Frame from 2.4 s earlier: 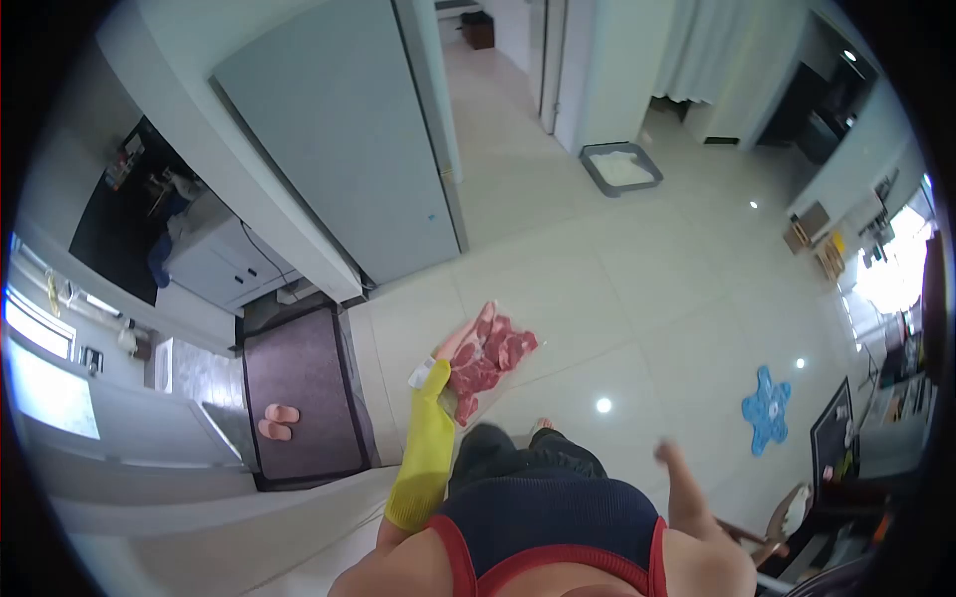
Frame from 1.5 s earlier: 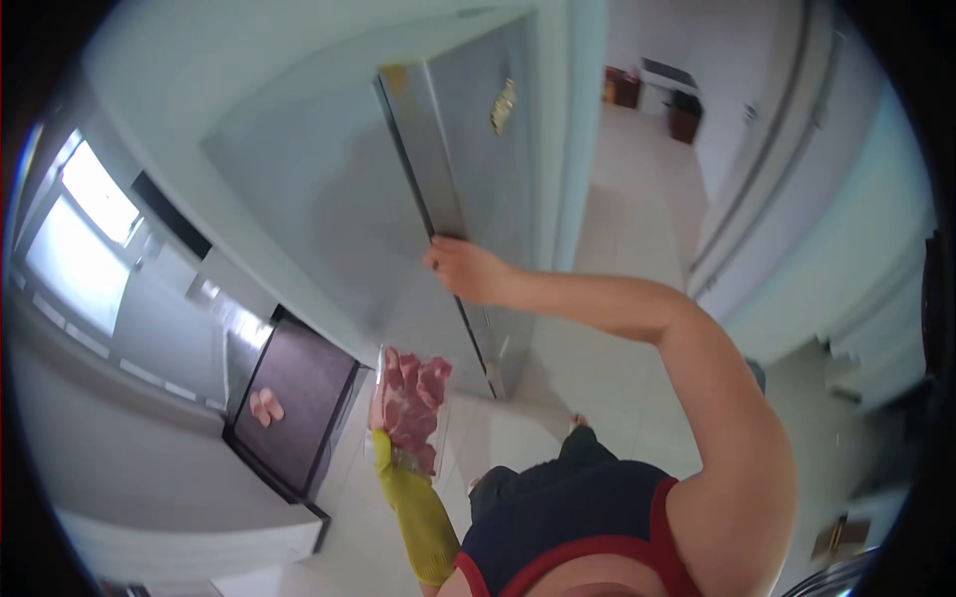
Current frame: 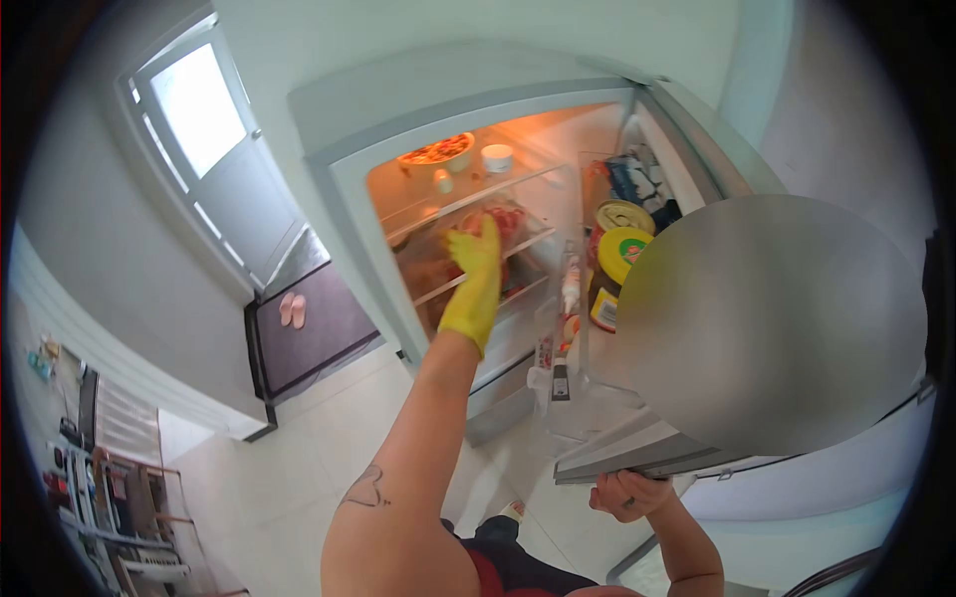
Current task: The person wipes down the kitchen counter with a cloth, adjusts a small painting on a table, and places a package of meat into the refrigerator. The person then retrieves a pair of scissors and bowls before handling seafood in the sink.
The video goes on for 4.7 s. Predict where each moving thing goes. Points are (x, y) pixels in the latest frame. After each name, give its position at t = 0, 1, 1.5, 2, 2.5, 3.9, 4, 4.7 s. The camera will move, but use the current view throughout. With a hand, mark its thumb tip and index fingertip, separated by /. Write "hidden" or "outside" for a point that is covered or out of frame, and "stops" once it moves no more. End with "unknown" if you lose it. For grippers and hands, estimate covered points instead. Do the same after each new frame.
left hand: (480, 220)/(439, 225) (185, 513)/(192, 506) (124, 488)/(130, 487) (90, 423)/(94, 421) (88, 381)/(92, 380) (87, 323)/(90, 321) (90, 313)/(94, 312) (117, 255)/(121, 254)
right hand: (598, 490)/(610, 488) (187, 475)/(189, 477) (109, 437)/(108, 434) (91, 395)/(92, 398) (91, 353)/(91, 354) (94, 310)/(95, 311) (97, 299)/(98, 300) (127, 237)/(129, 239)

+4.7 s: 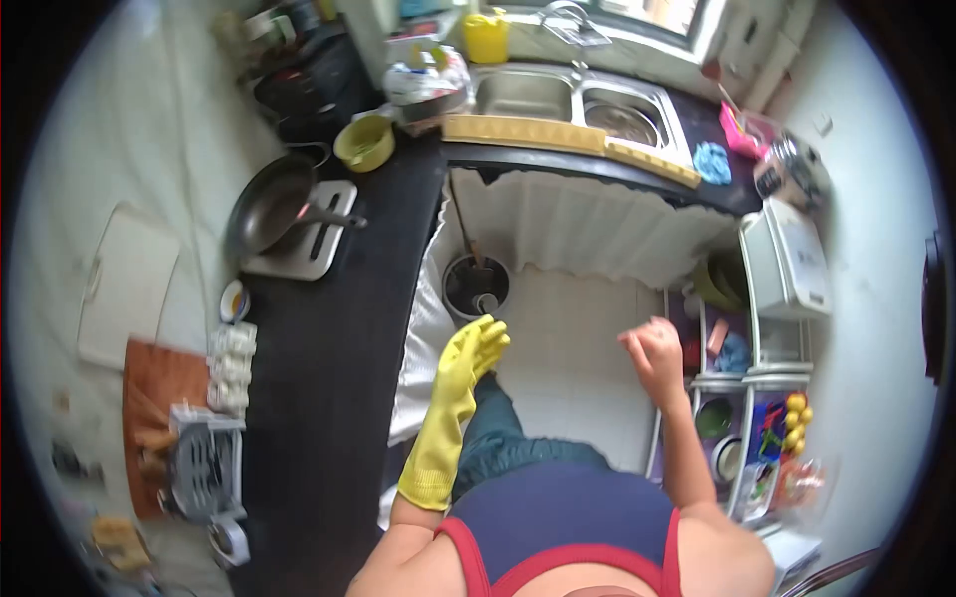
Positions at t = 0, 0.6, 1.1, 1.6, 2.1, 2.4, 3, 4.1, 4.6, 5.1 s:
black-handled kitchen scissors: hidden hidden hidden hidden hidden (73, 475) (74, 476) (615, 165) (706, 238) (709, 375)
left hand: (473, 327)/(489, 320) (530, 125)/(540, 132) (573, 91)/(581, 98) (465, 184)/(478, 188) (252, 437)/(260, 436) (100, 451)/(100, 473) (86, 478)/(93, 490) (586, 200)/(586, 202) (666, 250)/(674, 247) (676, 392)/(676, 385)
right hand: (629, 335)/(625, 339) (631, 173)/(632, 177) (659, 113)/(658, 114) (540, 101)/(534, 104) (404, 268)/(400, 269) (393, 261)/(392, 259) (369, 288)/(375, 283) (652, 294)/(646, 293) (669, 383)/(669, 382) (710, 474)/(711, 478)

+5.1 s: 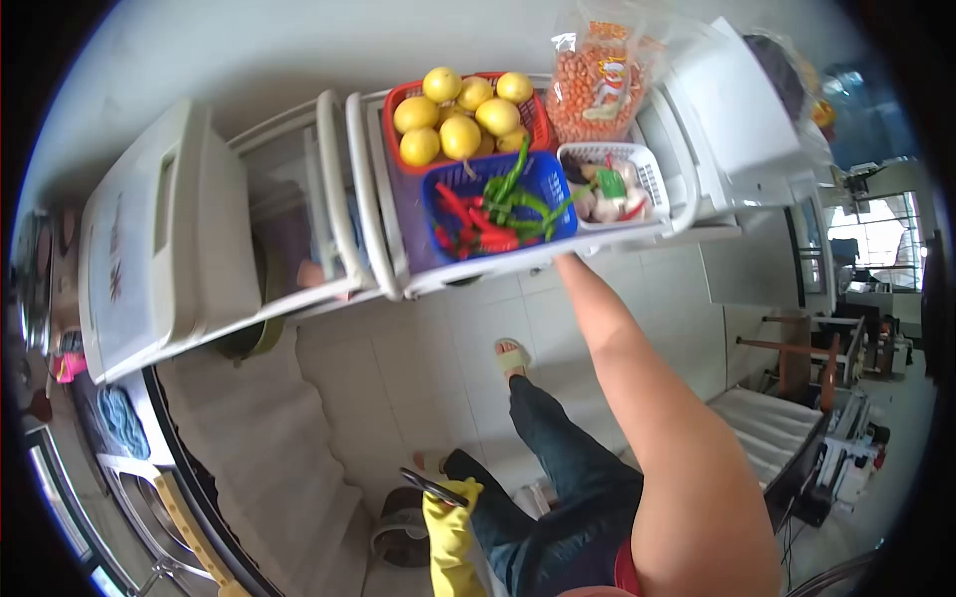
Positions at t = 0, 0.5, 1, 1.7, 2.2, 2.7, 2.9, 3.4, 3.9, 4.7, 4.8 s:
black-handled kitchen scissors: (436, 488) (496, 398) (496, 397) (490, 395) (464, 449) (415, 528) (413, 532) (438, 507) (472, 474) (451, 473) (448, 474)
wide stainless steel bowl: hidden hidden hidden hidden (539, 437) (504, 521) (502, 521) (453, 458) (501, 424) (509, 442) (514, 440)
cream bowl nested in small steel bowls: hidden hidden hidden hidden (548, 409) (510, 542) (519, 545) (573, 518) (603, 471) (585, 453) (581, 430)
left hand: (474, 492)/(463, 494) (526, 420)/(508, 422) (510, 423)/(500, 411) (509, 421)/(498, 416) (487, 448)/(491, 452) (454, 511)/(465, 500) (465, 513)/(456, 492) (479, 485)/(458, 460) (513, 463)/(483, 447) (485, 465)/(479, 451) (484, 466)/(479, 454)
right hand: (534, 203)/(538, 197) (570, 219)/(571, 213) (584, 216)/(584, 210) (564, 255)/(560, 260) (580, 384)/(571, 348) (548, 449)/(537, 412) (552, 449)/(546, 412) (558, 436)/(555, 407) (586, 395)/(578, 372) (592, 372)/(576, 364) (589, 362)/(575, 355)

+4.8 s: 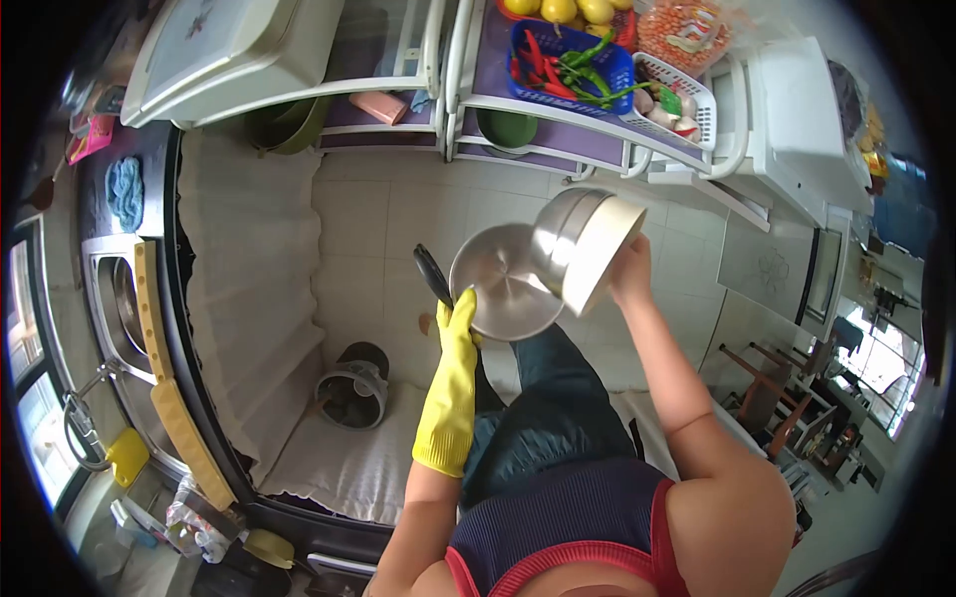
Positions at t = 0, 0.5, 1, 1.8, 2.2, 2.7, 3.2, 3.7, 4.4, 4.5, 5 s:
black-handled kitchen scissors: (435, 279) (407, 318) (403, 303) (288, 333) (174, 408) (114, 418) (59, 305) (93, 278) (91, 161) stops
wide stainless steel bowl: (505, 282) (471, 305) (467, 283) (348, 282) (201, 389) (129, 403) (158, 425) (106, 339) (91, 216) stops
cream bowl nested in small steel bowls: (587, 248) (617, 120) hidden hidden hidden hidden hidden hidden hidden hidden hidden
left hand: (468, 295)/(465, 286) (438, 325)/(429, 315) (436, 303)/(430, 301) (317, 331)/(328, 327) (187, 429)/(199, 407) (124, 431)/(132, 417) (155, 460)/(159, 451) (110, 364)/(121, 350) (137, 275)/(147, 288) (138, 274)/(147, 286) (138, 294)/(149, 297)
right hand: (603, 226)/(592, 219) (626, 125)/(633, 122) (622, 103)/(628, 96) (594, 132)/(607, 125) (197, 303)/(183, 289) (94, 399)/(98, 409) (63, 311)/(61, 303) (107, 303)/(103, 282) (99, 184)/(102, 163) (100, 184)/(103, 163) (94, 170)/(103, 157)

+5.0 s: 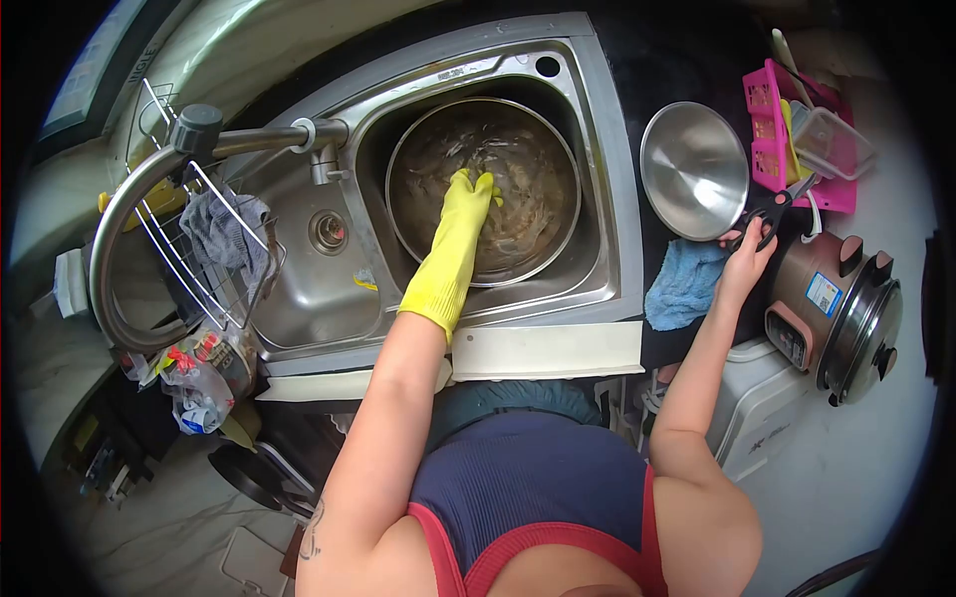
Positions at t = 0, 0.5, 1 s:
black-handled kitchen scissors: (775, 210) (800, 256) (758, 332)
raw shrimp: (478, 173) (445, 208) (408, 276)
left hand: (490, 172)/(478, 172) (425, 188)/(460, 199) (412, 259)/(419, 263)
right hand: (755, 219)/(756, 218) (777, 272)/(782, 263) (758, 361)/(744, 331)

